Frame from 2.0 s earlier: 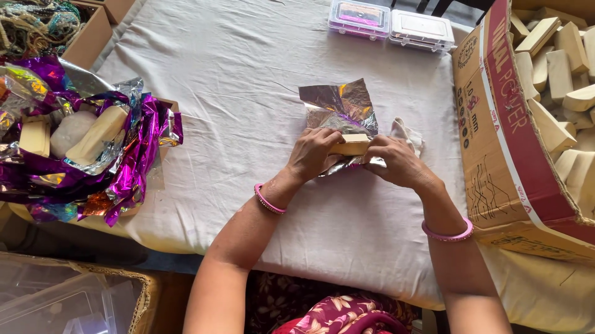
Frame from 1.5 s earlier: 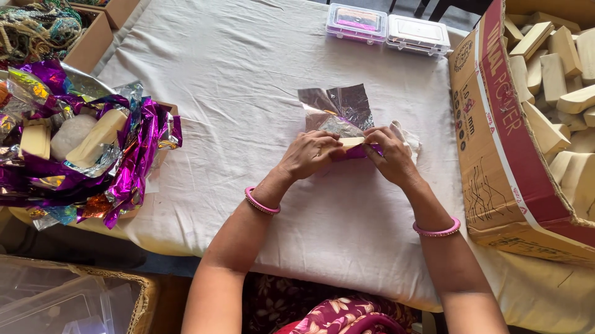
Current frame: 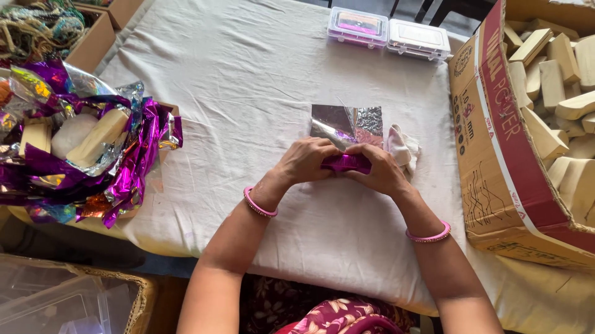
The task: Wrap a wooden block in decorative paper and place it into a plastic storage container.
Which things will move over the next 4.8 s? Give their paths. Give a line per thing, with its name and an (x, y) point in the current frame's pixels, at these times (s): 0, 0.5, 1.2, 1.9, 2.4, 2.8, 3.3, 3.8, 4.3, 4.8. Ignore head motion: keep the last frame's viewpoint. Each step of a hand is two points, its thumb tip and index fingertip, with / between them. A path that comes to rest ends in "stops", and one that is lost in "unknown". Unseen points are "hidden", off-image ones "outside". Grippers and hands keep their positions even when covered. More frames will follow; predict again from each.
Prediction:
magenta and silver foil wrapper: (346, 141) (348, 140) (344, 151) (350, 156) (350, 159) (346, 159) (344, 159) (348, 154) (353, 147) (346, 154)
left hand: (331, 170)/(337, 154) (337, 169)/(341, 152) (339, 165)/(334, 158) (342, 159)/(336, 156) (344, 159)/(336, 150) (336, 160)/(323, 122) (336, 156)/(334, 150) (341, 164)/(343, 149) (335, 152)/(336, 143) (340, 156)/(341, 148)
right hand: (346, 170)/(351, 147) (350, 166)/(355, 153) (352, 167)/(357, 156) (363, 146)/(382, 125) (359, 172)/(364, 151) (356, 169)/(357, 144) (356, 173)/(356, 153) (356, 162)/(355, 153) (370, 152)/(391, 143) (352, 163)/(351, 149)

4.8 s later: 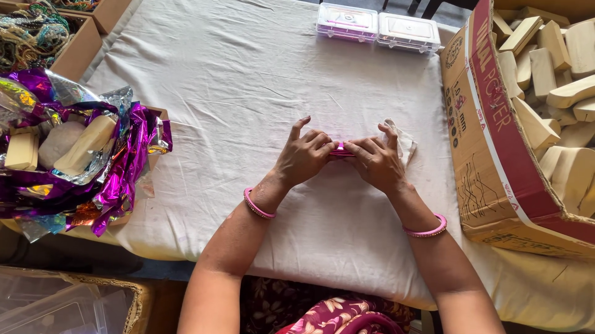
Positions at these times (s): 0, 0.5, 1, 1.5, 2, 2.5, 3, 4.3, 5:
magenta and silver foil wrapper: (340, 149) (331, 143) (339, 138) (340, 141) (369, 123) (412, 115) (401, 121) (345, 144) (348, 145)
clear plastic hinged container: hidden hidden outside outside (248, 167) (344, 156) (332, 118) (356, 152) (356, 152)
left hand: (334, 152)/(334, 144) (326, 147)/(318, 136) (58, 219)/(13, 226) outside (272, 194)/(291, 170) (310, 195)/(330, 119) (323, 140)/(290, 102) (332, 149)/(327, 140) (340, 153)/(344, 124)
right hand: (346, 159)/(345, 145) (351, 148)/(346, 137) (355, 147)/(359, 139) (357, 150)/(360, 141) (373, 130)/(378, 121) (417, 121)/(415, 119) (402, 131)/(409, 124) (359, 148)/(356, 136) (359, 144)/(356, 134)

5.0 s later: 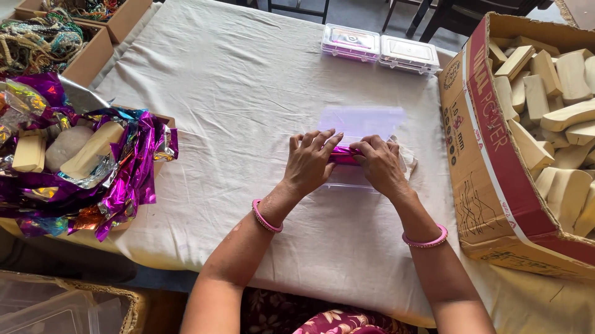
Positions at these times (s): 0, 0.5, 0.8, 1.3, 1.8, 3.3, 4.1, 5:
magenta and silver foil wrapper: (344, 156) (344, 158) (344, 161) (342, 159) (343, 158) (349, 152) (342, 152) (397, 66)
clear plastic hinged container: (353, 161) (353, 161) (353, 161) (353, 161) (353, 161) (353, 161) (348, 160) (397, 71)
left hand: (336, 164)/(340, 136) (337, 167)/(334, 152) (332, 165)/(336, 154) (333, 161)/(335, 158) (334, 161)/(333, 156) (322, 151)/(327, 148) (316, 148)/(303, 156) (328, 159)/(320, 130)
right hand: (354, 156)/(351, 146) (355, 164)/(348, 149) (353, 171)/(351, 159) (350, 164)/(347, 154) (353, 164)/(350, 154) (361, 150)/(370, 141) (342, 179)/(354, 161) (396, 79)/(395, 72)

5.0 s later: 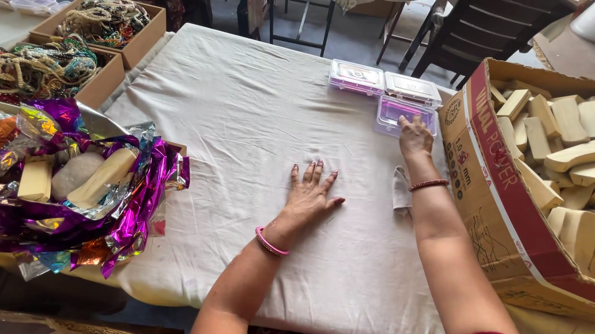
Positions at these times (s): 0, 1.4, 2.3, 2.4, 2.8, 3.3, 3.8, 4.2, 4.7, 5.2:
small white wiping cloth: (401, 189) (401, 189) (401, 189) (401, 189) (401, 189) (390, 184) (361, 168) (346, 183) (355, 175) (364, 166)
pale wooden block: hidden hidden outside outside (360, 164) (338, 181) (349, 204) (344, 185) (346, 175) (348, 192)
left hand: (342, 198)/(334, 169) (353, 205)/(343, 180) (357, 204)/(348, 181) (357, 205)/(346, 183) (357, 171)/(365, 173) (334, 168)/(345, 173) (346, 174)/(366, 176) (333, 169)/(351, 170) (326, 172)/(355, 169) (356, 194)/(358, 171)
right hand: (405, 124)/(403, 118) (579, 197)/(586, 162) outside outside (369, 189)/(373, 176) (392, 192)/(389, 185) (364, 186)/(378, 162) (353, 201)/(346, 194) (341, 205)/(341, 182) (373, 190)/(379, 172)

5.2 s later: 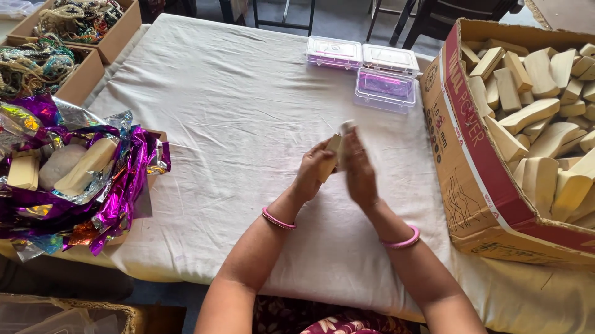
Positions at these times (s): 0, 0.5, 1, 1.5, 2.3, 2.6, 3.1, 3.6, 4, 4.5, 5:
small white wiping cloth: (347, 132) (354, 151) (323, 151) (310, 170) (331, 145) (323, 156) (338, 145) (329, 151) (346, 141) (341, 149) (336, 157)
pale wooden block: (330, 156) (345, 168) (319, 160) (312, 149) (321, 165) (324, 156) (325, 167) (326, 163) (329, 170) (318, 170) (304, 171)
pale wooden block: (350, 153) (350, 153) (350, 153) (350, 153) (350, 153) (350, 153) (350, 153) (350, 153) (350, 151) (349, 149) (327, 176)
left hand: (337, 156)/(339, 135) (352, 168)/(355, 155) (314, 142)/(327, 129) (300, 135)/(309, 127) (317, 139)/(331, 134) (317, 135)/(329, 131) (325, 140)/(341, 140) (306, 135)/(331, 136) (315, 135)/(345, 144) (341, 147)/(327, 126) (326, 141)/(347, 133)
right hand: (352, 151)/(355, 132) (361, 152)/(356, 147) (327, 174)/(321, 158) (310, 190)/(309, 178) (324, 176)/(325, 166) (322, 173)/(316, 160) (338, 162)/(336, 144) (326, 168)/(321, 155) (336, 157)/(334, 152) (346, 154)/(359, 135) (326, 185)/(340, 142)

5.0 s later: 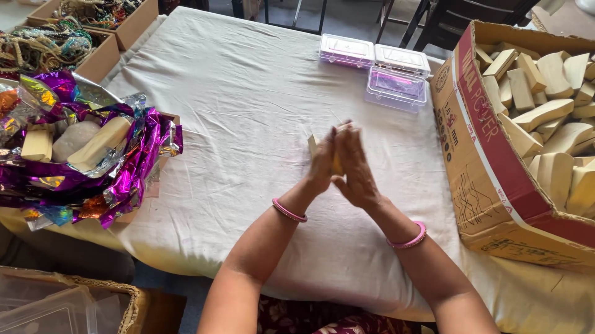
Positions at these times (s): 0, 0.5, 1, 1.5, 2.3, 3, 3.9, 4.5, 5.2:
small white wiping cloth: (344, 146) (339, 154) (329, 144) (330, 137) (334, 134) (333, 162) (356, 134) (375, 119) (370, 122)
pale wooden block: (313, 146) (313, 146) (313, 142) (327, 148) (330, 139) (348, 131) (346, 150) (345, 162) (349, 145)
pale wooden block: (337, 160) (301, 124) (323, 130) (336, 128) (344, 127) (356, 130) hidden hidden (355, 151)
left hand: (334, 132)/(354, 127) (310, 118)/(314, 108) (303, 122)/(317, 125) (317, 126)/(330, 113) (324, 130)/(339, 117) (336, 135)/(351, 124) (354, 146)/(351, 125) (339, 131)/(360, 129) (343, 136)/(359, 127)
right hand: (334, 173)/(348, 132) (334, 156)/(348, 129) (339, 153)/(330, 141) (324, 165)/(325, 138) (321, 177)/(329, 138) (325, 175)/(339, 133) (356, 151)/(354, 135) (339, 154)/(345, 126) (368, 142)/(369, 122)

